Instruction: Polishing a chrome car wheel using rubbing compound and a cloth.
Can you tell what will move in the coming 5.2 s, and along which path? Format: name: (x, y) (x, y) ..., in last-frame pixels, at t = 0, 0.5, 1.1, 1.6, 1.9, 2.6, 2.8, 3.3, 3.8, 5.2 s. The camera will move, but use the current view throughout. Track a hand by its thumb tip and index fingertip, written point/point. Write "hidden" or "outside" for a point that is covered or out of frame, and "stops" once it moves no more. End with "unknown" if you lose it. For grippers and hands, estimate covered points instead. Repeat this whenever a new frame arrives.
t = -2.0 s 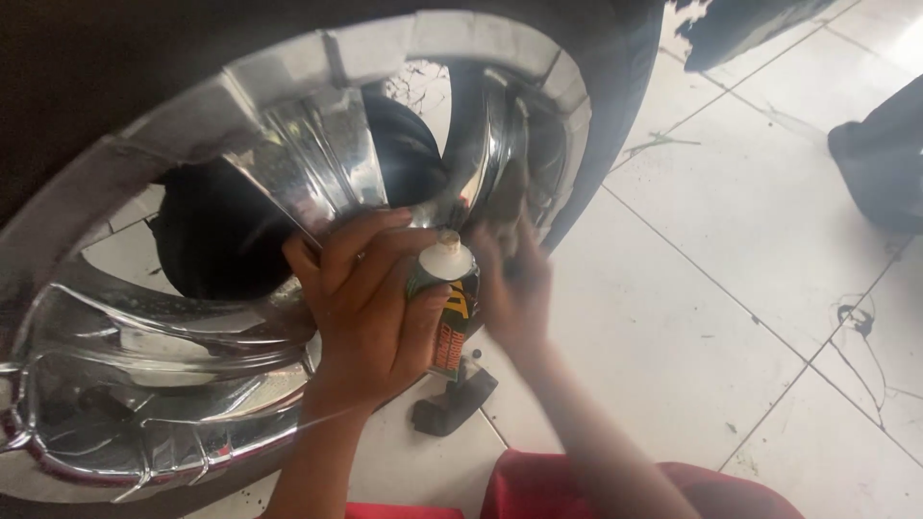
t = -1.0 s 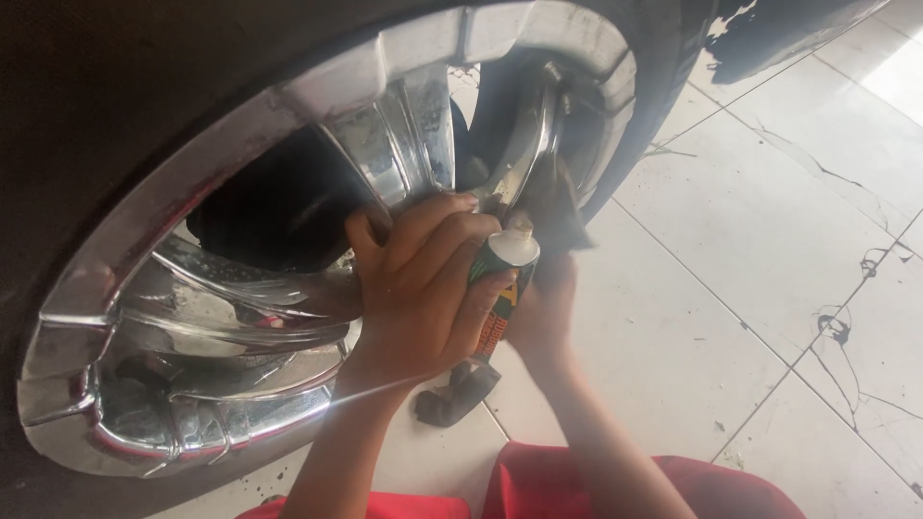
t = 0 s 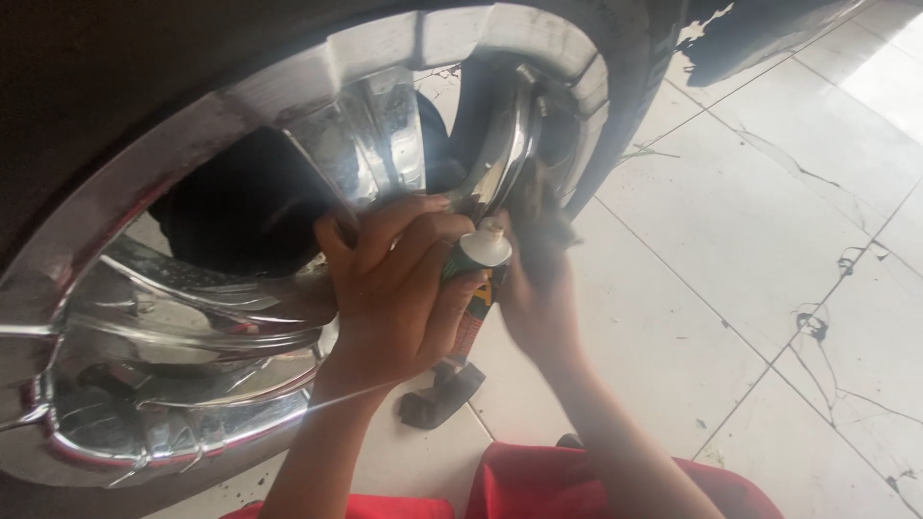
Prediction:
green tube of rubbing compound: (475, 288) (483, 287) (487, 293) (490, 292) (490, 293) (491, 290) (489, 293) (484, 298) (482, 296) (489, 300)
dirty olive-grey polishing cloth: (541, 219) (543, 226) (576, 179) (577, 173) (557, 217) (573, 149) (577, 176) (501, 280) (554, 180) (535, 232)
left hand: (478, 269)/(470, 247) (482, 267)/(476, 242) (482, 270)/(479, 247) (488, 269)/(487, 244) (485, 272)/(487, 244) (489, 267)/(482, 243) (488, 271)/(482, 246) (479, 275)/(474, 256) (480, 276)/(476, 252) (496, 280)/(485, 259)
right hand: (501, 229)/(519, 180) (508, 227)/(536, 175) (538, 186)/(531, 163) (544, 175)/(530, 163) (515, 231)/(509, 188) (546, 156)/(527, 166) (545, 195)/(548, 133) (455, 303)/(443, 280) (524, 214)/(529, 172) (547, 245)/(511, 224)

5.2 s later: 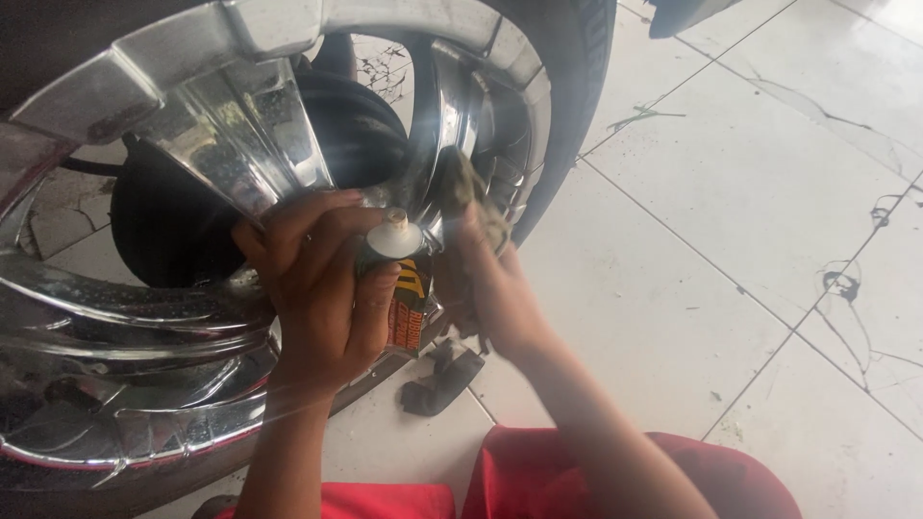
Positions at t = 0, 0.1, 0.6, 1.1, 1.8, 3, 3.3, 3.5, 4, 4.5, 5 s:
dirty olive-grey polishing cloth: (473, 205) (478, 169) (488, 134) (487, 113) (478, 147) (473, 131) (454, 224) (458, 203) (467, 155) (480, 136) (489, 115)
left hand: (397, 260)/(398, 239) (394, 254)/(398, 231) (400, 258)/(401, 236) (394, 257)/(393, 238) (384, 257)/(391, 237) (386, 253)/(389, 238) (385, 258)/(388, 237) (379, 259)/(386, 237) (377, 252)/(384, 236) (378, 260)/(385, 232) (382, 254)/(386, 233)
right hand: (475, 217)/(456, 198) (490, 180)/(467, 190) (423, 172)/(456, 95) (408, 159)/(444, 86) (397, 167)/(424, 135) (402, 164)/(414, 122) (402, 250)/(415, 179) (400, 229)/(429, 160) (401, 188)/(404, 150) (413, 169)/(466, 71) (412, 155)/(458, 80)

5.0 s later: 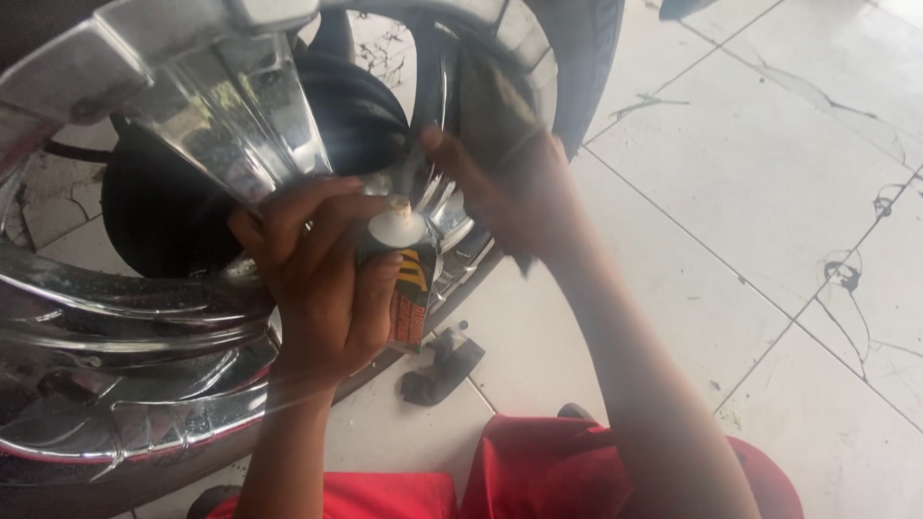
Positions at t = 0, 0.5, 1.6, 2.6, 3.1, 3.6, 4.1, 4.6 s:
dirty olive-grey polishing cloth: (499, 108) (500, 98) (508, 129) (469, 172) (473, 110) (468, 119) (464, 117) (459, 111)
right hand: (423, 148)/(466, 73) (457, 129)/(470, 99) (471, 180)/(519, 120) (433, 226)/(478, 168) (419, 156)/(481, 116) (393, 175)/(468, 139) (380, 174)/(460, 145) (382, 167)/(454, 134)

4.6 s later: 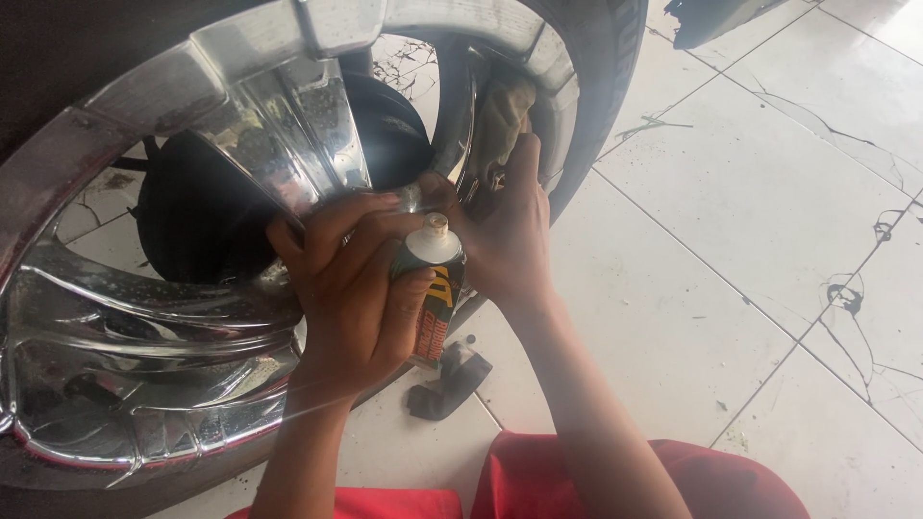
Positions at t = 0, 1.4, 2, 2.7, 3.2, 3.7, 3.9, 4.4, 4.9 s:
dirty olive-grey polishing cloth: (499, 127) (561, 231) (539, 246) (546, 250) (541, 258) (535, 261) (534, 264) (530, 269) (551, 249)
left hand: (425, 266)/(430, 246) (436, 273)/(431, 250) (443, 285)/(437, 262) (430, 284)/(433, 254) (447, 299)/(445, 258) (443, 304)/(436, 290) (440, 304)/(437, 294) (437, 310)/(425, 300) (420, 285)/(438, 254)
right hand: (422, 178)/(491, 148) (571, 254)/(583, 194) (527, 276)/(539, 217) (527, 284)/(556, 234) (520, 287)/(545, 241) (515, 286)/(534, 241) (515, 286)/(529, 243) (510, 291)/(534, 243) (544, 274)/(565, 237)

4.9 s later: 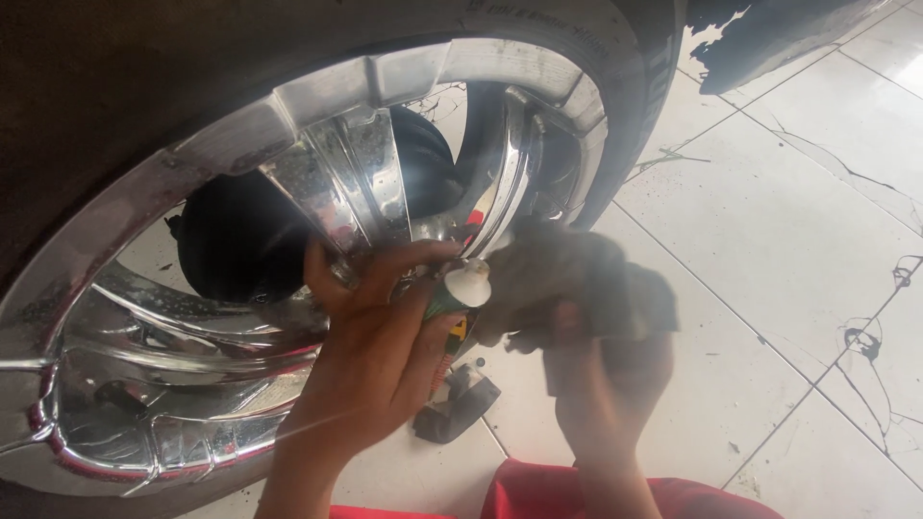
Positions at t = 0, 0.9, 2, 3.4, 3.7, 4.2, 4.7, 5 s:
green tube of rubbing compound: (454, 310) (520, 338) (505, 303) (487, 318) (490, 318) (490, 318) (480, 347) (416, 330)
dirty olive-grey polishing cloth: (574, 285) (611, 257) (590, 279) (567, 290) (572, 289) (576, 291) (569, 266) (562, 213)
left hand: (444, 314)/(463, 284) (533, 354)/(540, 309) (507, 323)/(502, 326) (488, 330)/(499, 314) (494, 333)/(505, 314) (494, 330)/(502, 320) (488, 358)/(485, 340) (435, 332)/(410, 317)
right hand: (567, 310)/(588, 274) (627, 269)/(629, 230) (558, 299)/(585, 253) (530, 313)/(560, 263) (561, 305)/(578, 263) (565, 302)/(576, 263) (627, 264)/(596, 239) (550, 265)/(576, 210)

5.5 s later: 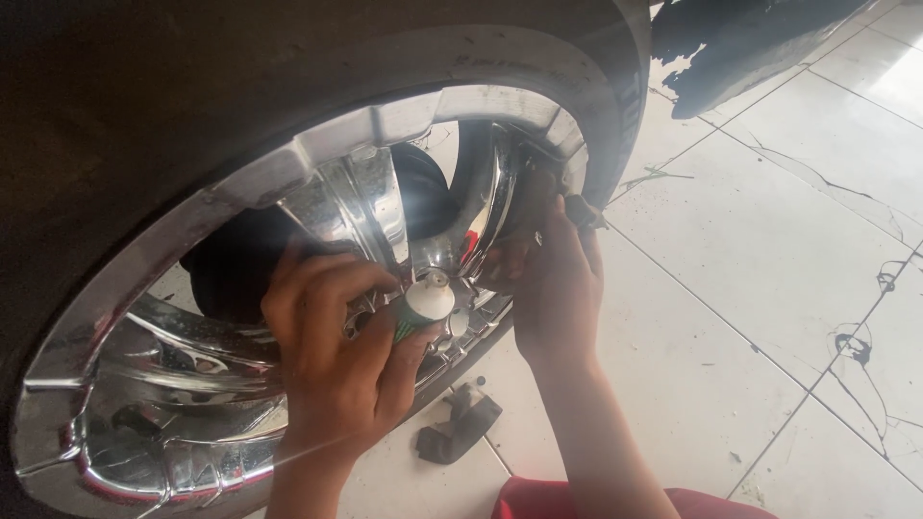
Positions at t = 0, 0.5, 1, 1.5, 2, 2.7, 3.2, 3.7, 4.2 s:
dirty olive-grey polishing cloth: (541, 209) (539, 208) (543, 208) (542, 199) (543, 198) (536, 189) (543, 201) (533, 209) (497, 194)
left hand: (437, 328)/(411, 316) (407, 304)/(396, 261) (421, 299)/(424, 277) (416, 299)/(426, 277) (425, 300)/(423, 260) (425, 300)/(427, 270) (420, 296)/(428, 272) (420, 302)/(424, 252) (419, 297)/(424, 270)
right hand: (559, 204)/(546, 192) (515, 212)/(536, 187) (512, 230)/(547, 196) (513, 235)/(563, 184) (519, 235)/(559, 189) (514, 233)/(552, 179) (531, 254)/(550, 180) (501, 257)/(542, 195) (471, 230)/(513, 191)

